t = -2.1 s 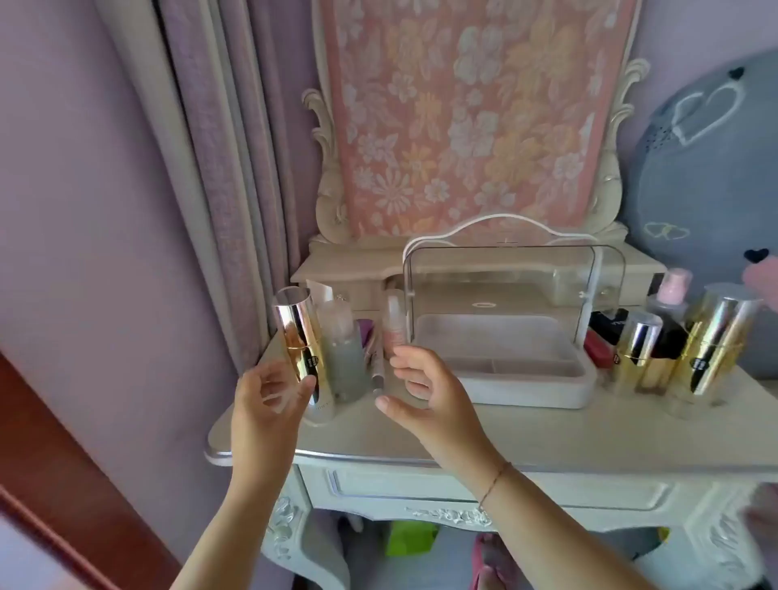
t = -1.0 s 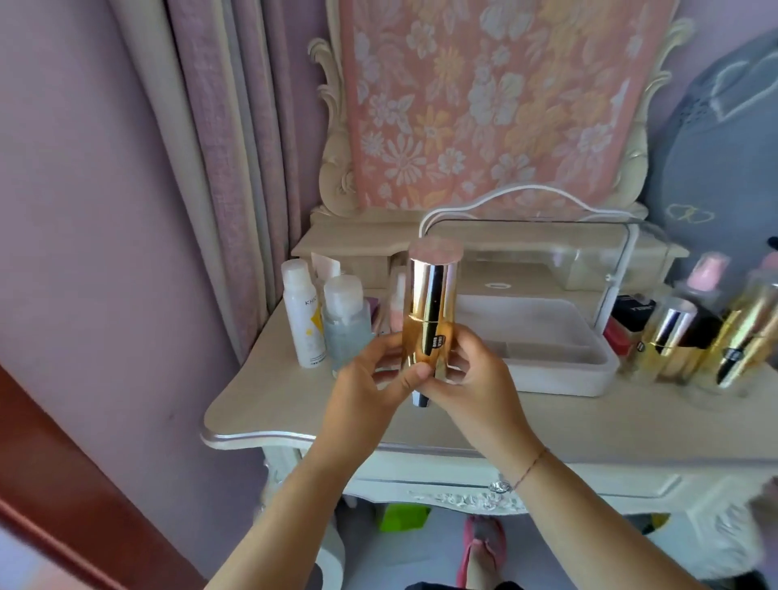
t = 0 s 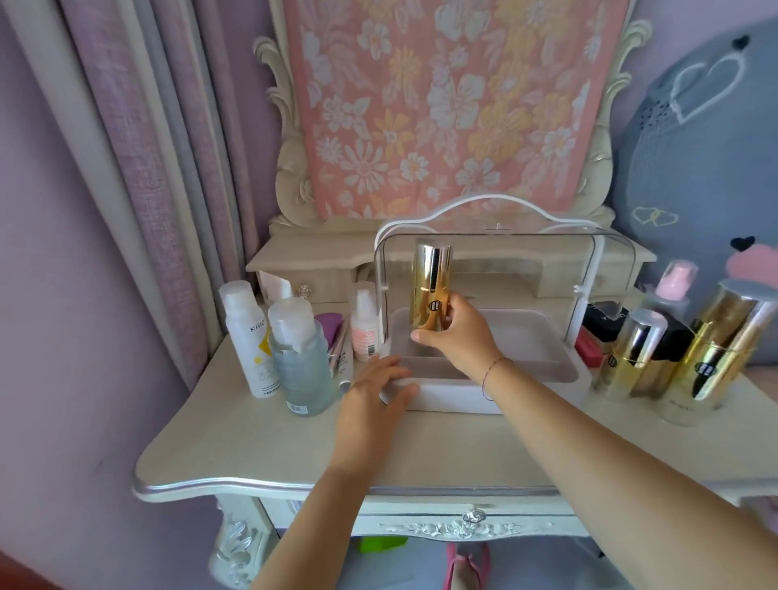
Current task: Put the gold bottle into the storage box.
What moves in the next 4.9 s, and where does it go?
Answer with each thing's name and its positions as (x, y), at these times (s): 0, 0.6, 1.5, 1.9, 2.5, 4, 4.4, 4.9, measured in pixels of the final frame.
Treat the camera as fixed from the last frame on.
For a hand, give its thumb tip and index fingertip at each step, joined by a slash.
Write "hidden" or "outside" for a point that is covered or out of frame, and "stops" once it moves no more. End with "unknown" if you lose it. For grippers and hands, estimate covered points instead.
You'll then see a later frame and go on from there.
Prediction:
tall gold bottle: (430, 296) (411, 291) stops
tall gold bottle: (714, 350) (714, 350) (714, 350) (716, 351) (748, 369) (444, 295) (451, 286) (451, 286)
left hand: (412, 385)/(414, 372) (412, 383)/(413, 368) (456, 396)/(452, 370) (681, 408)/(700, 389) (720, 420)/(707, 362) (435, 387)/(438, 369) (442, 389)/(441, 369) (450, 389)/(448, 369)
right hand: (407, 331)/(425, 302) (391, 327)/(411, 302) (647, 359)/(695, 347) (670, 374)/(702, 359) (687, 409)/(703, 379) (436, 323)/(447, 306) (607, 359)/(634, 358) (607, 342)/(643, 351)

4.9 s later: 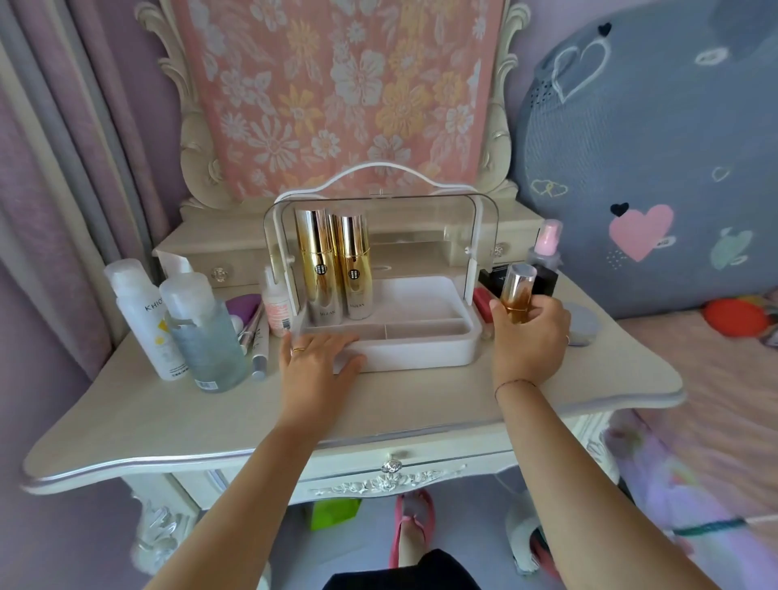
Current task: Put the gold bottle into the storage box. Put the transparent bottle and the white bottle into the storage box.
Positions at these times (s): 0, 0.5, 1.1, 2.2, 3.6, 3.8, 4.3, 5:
short gold bottle: (515, 299) (495, 281) (351, 284) stops
transparent bottle with white cap: (203, 335) (203, 335) (203, 335) (199, 334) (428, 253) (435, 261) stops
left hand: (358, 352)/(357, 334) (358, 353)/(357, 335) (355, 351)/(360, 328) (206, 378)/(172, 343) (445, 294)/(412, 270) (448, 301)/(420, 276) (454, 302)/(426, 274) (441, 288)/(401, 266)
right hand: (494, 295)/(525, 301) (472, 290)/(497, 275) (340, 289)/(353, 289) (178, 355)/(219, 306) (452, 332)/(440, 321) (455, 336)/(442, 323) stops

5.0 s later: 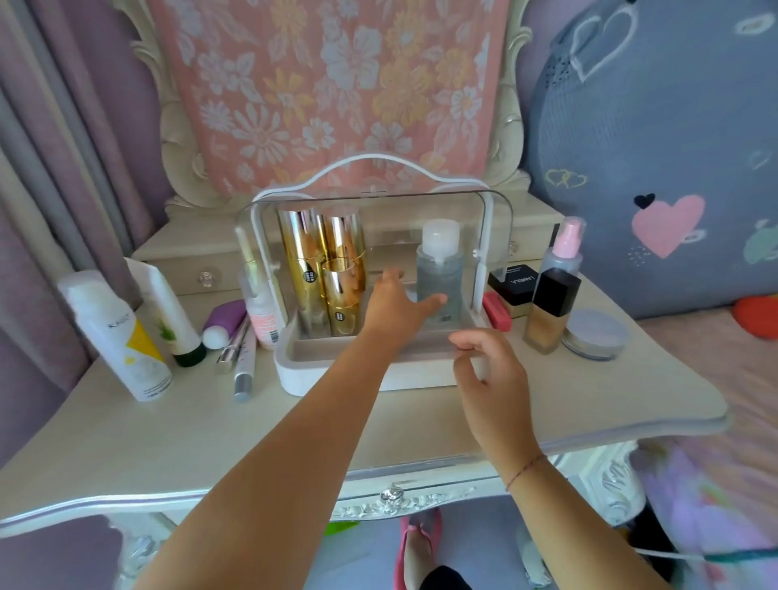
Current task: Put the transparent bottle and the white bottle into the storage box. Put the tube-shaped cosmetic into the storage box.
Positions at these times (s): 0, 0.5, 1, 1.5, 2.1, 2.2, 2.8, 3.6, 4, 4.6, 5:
white and yellow bottle: (117, 337) (117, 337) (114, 337) (250, 334) (383, 268) (378, 274) (372, 266) (326, 272) stops
white tube with green cap: (168, 313) (168, 313) (168, 313) (168, 313) (168, 313) (168, 313) (168, 313) (168, 313) (149, 314) (370, 315) (404, 272)
left hand: (445, 295)/(401, 269) (209, 350)/(190, 342) (156, 360)/(135, 356) (302, 374)/(277, 350) (377, 372)/(373, 349) (367, 377)/(370, 348) (367, 379)/(370, 352) (190, 341)/(137, 334) (196, 339)/(177, 333) (390, 366)/(372, 309) (371, 377)/(376, 352)
right hand: (464, 358)/(449, 337) (427, 380)/(423, 362) (420, 391)/(420, 366) (384, 364)/(394, 340) (371, 283)/(390, 281) (368, 290)/(388, 283) (387, 295)/(393, 303) (383, 363)/(379, 342) (384, 369)/(377, 351) (349, 351)/(368, 336) (390, 294)/(412, 299)

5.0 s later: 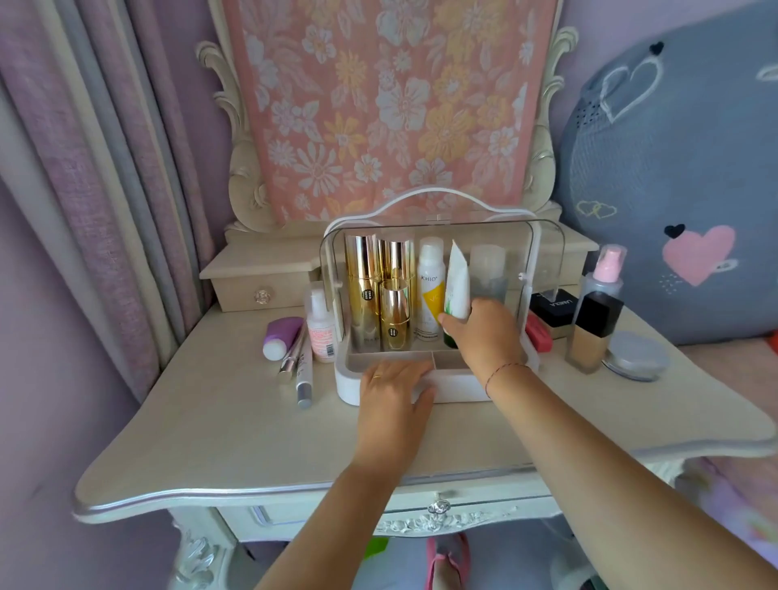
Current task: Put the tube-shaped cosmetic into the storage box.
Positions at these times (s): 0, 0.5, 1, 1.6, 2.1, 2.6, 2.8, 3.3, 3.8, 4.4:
white tube with green cap: (456, 292) (447, 297) (443, 298) (406, 299) stops
slim BB cream tube: (304, 371) (304, 371) (304, 371) (304, 371) (272, 367) (314, 361) (332, 366) (378, 291) (351, 308) (351, 309)
left hand: (426, 388)/(430, 365) (428, 388)/(432, 365) (423, 390)/(430, 365) (316, 385)/(284, 377) (259, 405)/(270, 412) (317, 404)/(336, 414) (329, 414)/(346, 420) (337, 370)/(322, 355) (353, 383)/(347, 354) (353, 380)/(341, 355)
right hand: (440, 312)/(459, 318) (455, 324)/(469, 325) (453, 326)/(470, 326) (444, 357)/(449, 353) (423, 383)/(415, 376) (334, 345)/(329, 342) (336, 343)/(331, 341) (385, 278)/(379, 272) (353, 297)/(354, 297) (365, 302)/(364, 300)

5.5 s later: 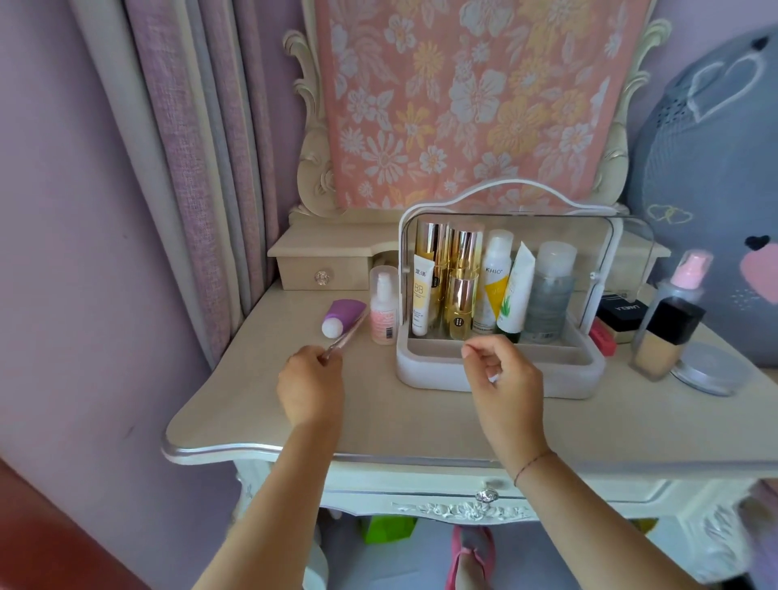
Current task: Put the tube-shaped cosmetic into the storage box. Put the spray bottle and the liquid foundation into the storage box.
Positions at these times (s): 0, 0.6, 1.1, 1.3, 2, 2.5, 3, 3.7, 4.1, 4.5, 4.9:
shiny silver tube: (346, 335) (439, 331) (446, 296) (444, 299) (439, 301) stops
spray bottle with pink top: (680, 290) (680, 290) (680, 290) (680, 290) (680, 290) (680, 290) (680, 290) (688, 286) (688, 284) outside (676, 330)
left hand: (329, 351)/(330, 366) (422, 378)/(422, 373) (419, 359)/(415, 342) (419, 358)/(415, 343) (421, 359)/(415, 342) (419, 358)/(413, 344) (419, 360)/(410, 347) (476, 385)/(476, 361) (476, 386)/(476, 360) (485, 379)/(480, 356) (661, 396)/(608, 323)
right hand: (467, 349)/(464, 345) (431, 319)/(428, 320) (433, 285)/(447, 279) (431, 289)/(452, 284) (449, 285)/(461, 273) (475, 334)/(486, 322) (621, 346)/(645, 334) (666, 279)/(673, 281) (676, 273)/(683, 286) outside (679, 291)/(671, 292)

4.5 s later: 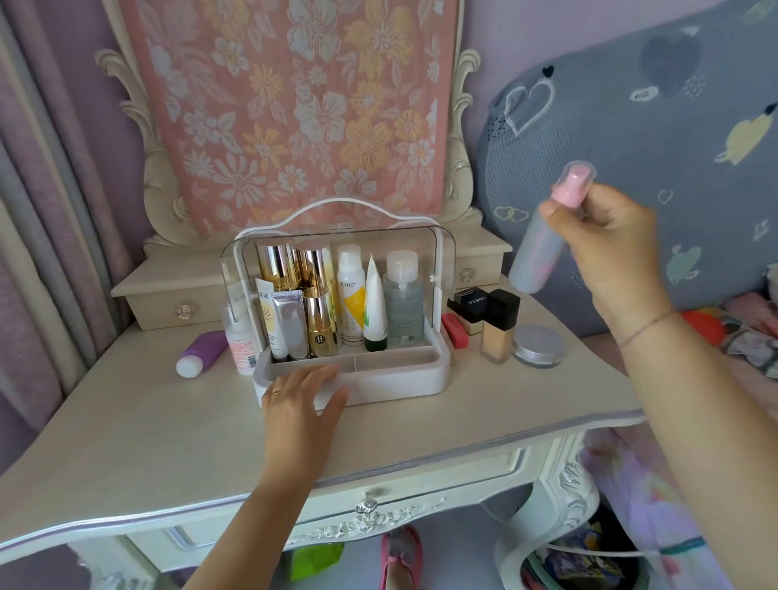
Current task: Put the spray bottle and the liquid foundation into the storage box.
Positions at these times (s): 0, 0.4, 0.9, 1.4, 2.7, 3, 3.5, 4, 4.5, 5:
spray bottle with pink top: (548, 231) (465, 324) (375, 324) (354, 307) (347, 306) stops
foundation bottle with black cap: (498, 326) (498, 326) (498, 326) (498, 326) (498, 326) (497, 326) (467, 303) (416, 309) (419, 306) (409, 308)
left hand: (343, 392)/(336, 371) (458, 385)/(424, 324) (383, 365)/(371, 335) (339, 384)/(335, 370) (358, 383)/(358, 371) (360, 380)/(360, 369) (415, 349)/(396, 315) (427, 329)/(410, 321) (427, 318)/(417, 308) (417, 321)/(408, 316)
right hand: (547, 199)/(555, 217) (462, 289)/(459, 290) (354, 343)/(368, 322) (338, 318)/(361, 312) (494, 330)/(519, 313) (495, 320)/(503, 316) (470, 302)/(468, 293) (452, 321)/(453, 309) (472, 339)/(466, 336) (464, 345)/(459, 338)

